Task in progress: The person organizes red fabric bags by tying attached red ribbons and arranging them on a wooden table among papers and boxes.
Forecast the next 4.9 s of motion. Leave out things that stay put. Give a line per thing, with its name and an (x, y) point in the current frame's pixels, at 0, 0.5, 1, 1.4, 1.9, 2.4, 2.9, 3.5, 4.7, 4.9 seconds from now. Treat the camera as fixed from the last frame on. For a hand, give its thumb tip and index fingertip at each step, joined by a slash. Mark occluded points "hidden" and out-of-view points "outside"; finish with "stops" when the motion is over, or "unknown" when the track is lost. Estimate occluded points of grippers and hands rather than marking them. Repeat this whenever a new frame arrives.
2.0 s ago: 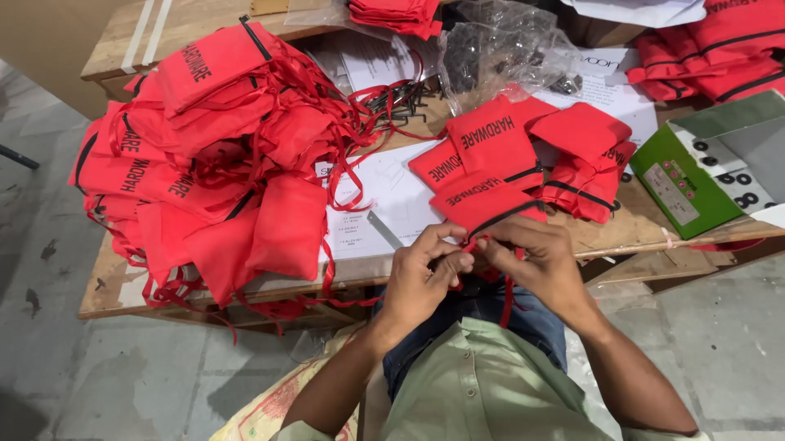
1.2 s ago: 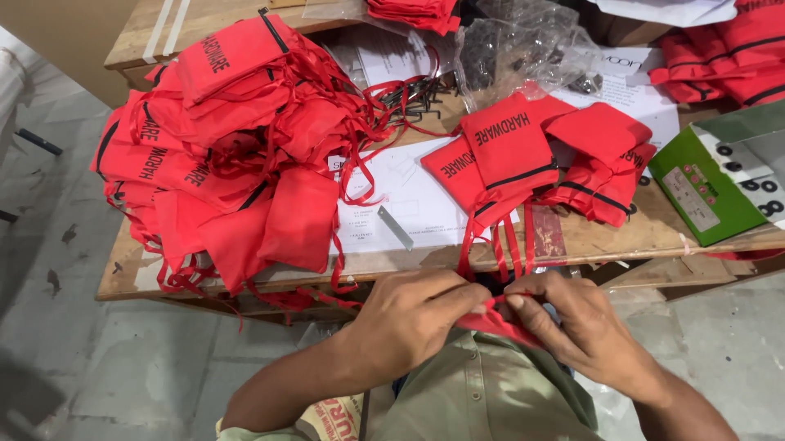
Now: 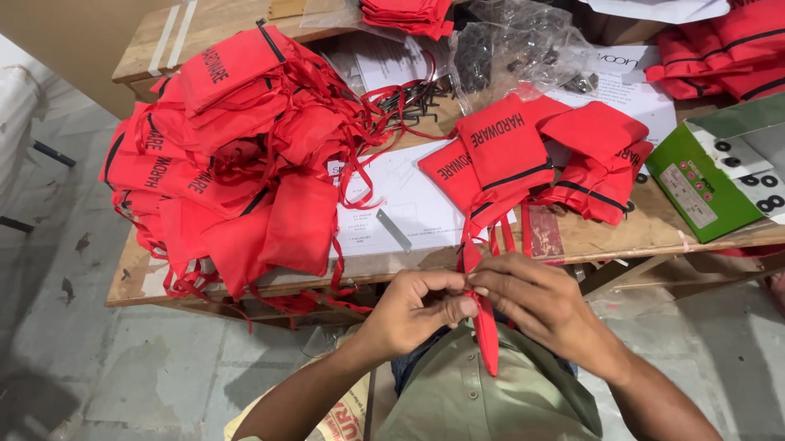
red HARDWARE fabric bag: (483, 312) (473, 297) (484, 308) (486, 313) (485, 294) (478, 282) (476, 289) (470, 298) (478, 303) (479, 304)
long red ribbon: (470, 292) (479, 274) (478, 266) (480, 278) (479, 282) (494, 275) (492, 284) (493, 289) (477, 285) (475, 284)
left hand: (472, 307)/(476, 308) (480, 286)/(480, 270) (476, 283)/(477, 262) (478, 285)/(478, 275) (466, 280)/(474, 282) (471, 288)/(473, 289) (456, 310)/(480, 290) (452, 301)/(467, 291) (472, 292)/(472, 277) (468, 287)/(469, 272)
right hand: (492, 303)/(477, 280) (484, 268)/(479, 256) (481, 262)/(477, 261) (483, 274)/(476, 277) (489, 298)/(499, 273) (510, 280)/(514, 272) (513, 276)/(507, 280) (515, 279)/(505, 285) (485, 277)/(478, 269) (480, 275)/(475, 272)

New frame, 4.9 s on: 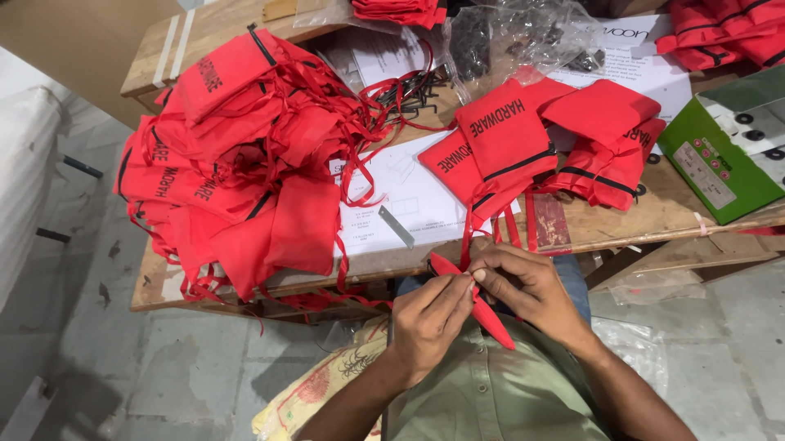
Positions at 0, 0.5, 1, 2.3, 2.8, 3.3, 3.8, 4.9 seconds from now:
red HARDWARE fabric bag: (480, 306) (486, 318) (472, 308) (462, 297) (466, 292) (474, 300) (478, 304) (591, 78)
long red ribbon: (475, 285) (476, 285) (471, 291) (473, 311) (482, 308) (486, 297) (477, 302) (509, 252)
left hand: (467, 290)/(466, 275) (473, 293)/(471, 280) (468, 294)/(465, 288) (465, 309)/(473, 316) (471, 311)/(478, 308) (459, 306)/(465, 306) (463, 306)/(472, 304) (490, 280)/(502, 273)
right hand: (481, 275)/(477, 272) (481, 281)/(471, 282) (478, 304)/(479, 272) (482, 315)/(479, 295) (491, 318)/(490, 300) (523, 297)/(525, 288) (492, 305)/(487, 293) (644, 96)/(624, 61)

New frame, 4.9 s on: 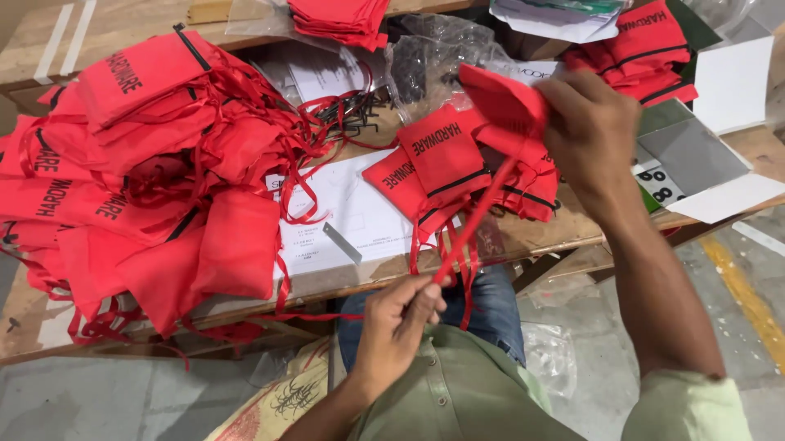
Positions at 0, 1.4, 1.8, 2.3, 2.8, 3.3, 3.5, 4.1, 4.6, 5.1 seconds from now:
gray metal cutter blade: (342, 241) (329, 241) (358, 289) (485, 337) (496, 366) (511, 331) (503, 324) (499, 329) (674, 310) (372, 214)
long red ribbon: (451, 260) (420, 346) (425, 348) (476, 353) (520, 356) (496, 339) (488, 326) (497, 328) (381, 355) (349, 391)
left hand: (436, 289)/(445, 282) (413, 360)/(417, 345) (420, 374)/(416, 348) (461, 371)/(469, 343) (482, 364)/(519, 290) (482, 361)/(486, 309) (469, 328)/(468, 321) (488, 333)/(474, 324) (347, 385)/(348, 325) (321, 380)/(323, 368)
right hand: (552, 116)/(536, 85) (353, 312)/(338, 239) (386, 315)/(372, 296) (533, 351)/(516, 333) (536, 373)/(511, 371) (530, 359)/(524, 342) (545, 339)/(533, 326) (536, 345)/(523, 333) (714, 347)/(695, 337) (395, 240)/(375, 214)

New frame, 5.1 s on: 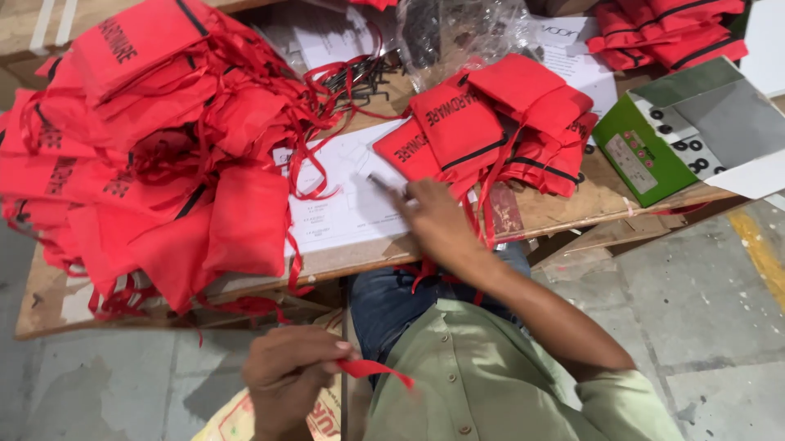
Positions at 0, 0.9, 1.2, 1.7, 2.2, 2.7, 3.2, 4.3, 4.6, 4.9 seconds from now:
red HARDWARE fabric bag: (695, 15) (695, 15) outside outside (433, 115) (455, 137) stops
long red ribbon: (365, 367) (452, 257) (447, 252) (492, 271) (471, 266) (476, 262) (460, 274) (456, 280) (442, 276) (453, 289)
left hand: (337, 356)/(339, 343) (436, 271)/(439, 270) (431, 268)/(433, 264) (469, 274)/(470, 275) (451, 278)/(454, 279) (470, 266)/(471, 270) (450, 275)/(446, 243) (450, 293)/(448, 272) (437, 288)/(444, 306) (435, 277)/(442, 292)
right hand: (409, 215)/(390, 187) (735, 8)/outside outside outside (455, 194)/(449, 167) (493, 242)/(475, 243) (478, 282)/(467, 287) (470, 290)/(464, 282) (463, 308)/(451, 286) (469, 295)/(468, 292)

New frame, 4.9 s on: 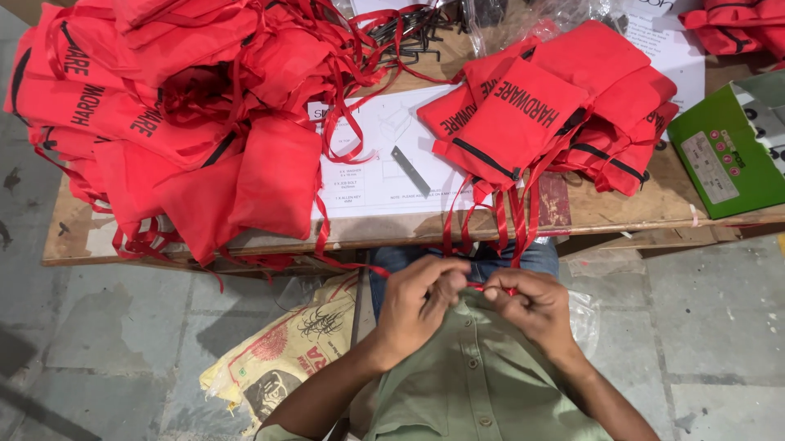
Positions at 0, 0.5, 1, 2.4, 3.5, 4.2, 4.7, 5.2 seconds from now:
red HARDWARE fabric bag: (512, 121) (512, 121) (512, 121) (509, 221) (492, 203) (492, 205) (490, 182) (458, 168)
long red ribbon: (478, 287) (483, 289) (468, 277) (494, 253) (501, 227) (503, 227) (482, 234) (502, 210)
left hand: (464, 276)/(468, 290) (470, 303)/(477, 289) (456, 240)/(459, 232) (521, 263)/(532, 211) (501, 178)/(527, 153) (516, 167)/(524, 152) (490, 172)/(514, 133) (438, 166)/(428, 129)
right hand: (493, 293)/(493, 290) (493, 299)/(485, 291) (490, 288)/(492, 280) (512, 243)/(518, 230) (505, 208)/(513, 198) (508, 207)/(516, 198) (492, 200)/(500, 188) (515, 171)/(517, 163)

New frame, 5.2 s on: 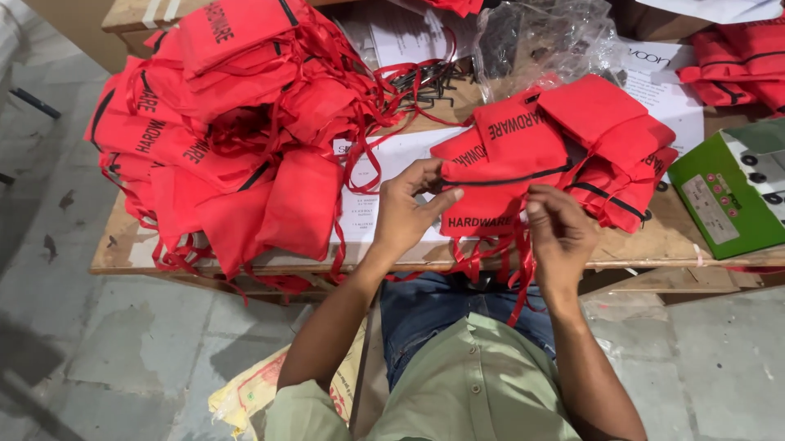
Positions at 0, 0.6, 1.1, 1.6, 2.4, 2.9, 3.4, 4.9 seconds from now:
red HARDWARE fabric bag: (481, 200) (486, 199) (484, 192) (490, 203) (493, 211) (493, 228) (483, 222) (478, 223)
long red ribbon: (520, 239) (537, 228) (522, 233) (492, 238) (486, 253) (443, 289) (451, 267) (441, 260)
left hand: (462, 196)/(454, 164) (458, 196)/(452, 163) (466, 196)/(449, 163) (465, 239)/(479, 196) (482, 244)/(487, 224) (479, 202)/(498, 169) (455, 199)/(499, 181) (492, 194)/(488, 182)
right hand: (533, 204)/(534, 197) (556, 203)/(557, 200) (533, 210)/(537, 207) (505, 230)/(501, 219) (496, 250)/(497, 240) (490, 255)/(487, 242) (511, 207)/(521, 183) (497, 217)/(500, 208)

